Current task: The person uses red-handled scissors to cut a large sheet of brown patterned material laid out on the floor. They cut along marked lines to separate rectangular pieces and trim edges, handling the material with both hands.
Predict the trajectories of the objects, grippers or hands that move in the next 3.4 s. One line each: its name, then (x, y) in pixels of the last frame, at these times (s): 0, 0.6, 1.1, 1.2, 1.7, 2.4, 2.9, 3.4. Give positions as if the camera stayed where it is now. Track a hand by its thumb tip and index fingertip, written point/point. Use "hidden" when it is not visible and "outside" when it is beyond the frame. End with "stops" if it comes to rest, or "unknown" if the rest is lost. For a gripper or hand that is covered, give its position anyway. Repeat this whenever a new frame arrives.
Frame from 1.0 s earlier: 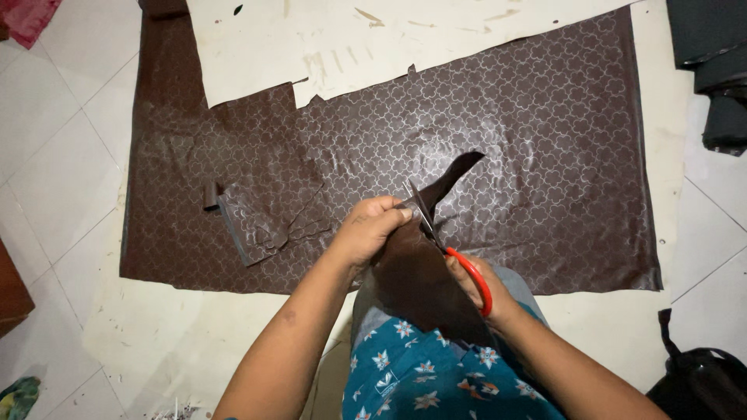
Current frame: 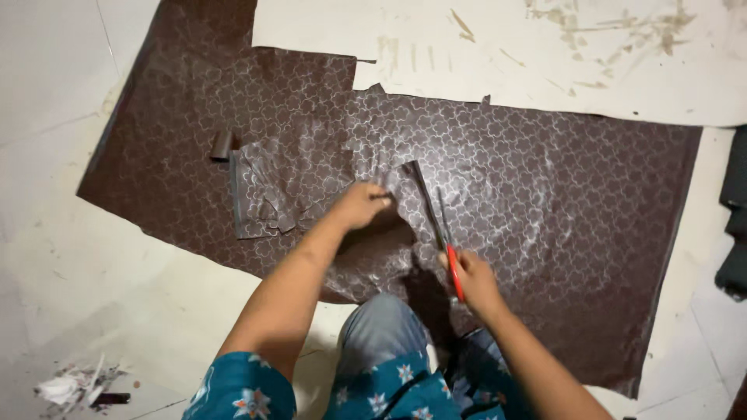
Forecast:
red-handled scissors: (452, 254) (493, 316) (492, 324) (494, 324) (479, 224) (476, 219) (467, 221) (464, 226)
brown patterned cut piece: (403, 239) (422, 239) (351, 192) (315, 183) (307, 176) (406, 256) hidden hidden
stack of brown patterned pieces: (280, 189) (280, 189) (280, 189) (280, 189) (281, 200) (394, 256) (418, 206) (429, 216)
left hand: (391, 202)/(388, 201) (396, 213)/(385, 176) (310, 201)/(295, 201) (280, 198)/(258, 197) (293, 197)/(241, 207) (367, 256)/(371, 246) (396, 241)/(380, 204) (392, 238)/(393, 234)
right hand: (442, 258)/(451, 272) (485, 320)/(496, 329) (482, 330)/(493, 331) (485, 332)/(495, 330) (470, 248)/(486, 232) (466, 201)/(445, 212) (466, 241)/(461, 211) (477, 229)/(474, 227)

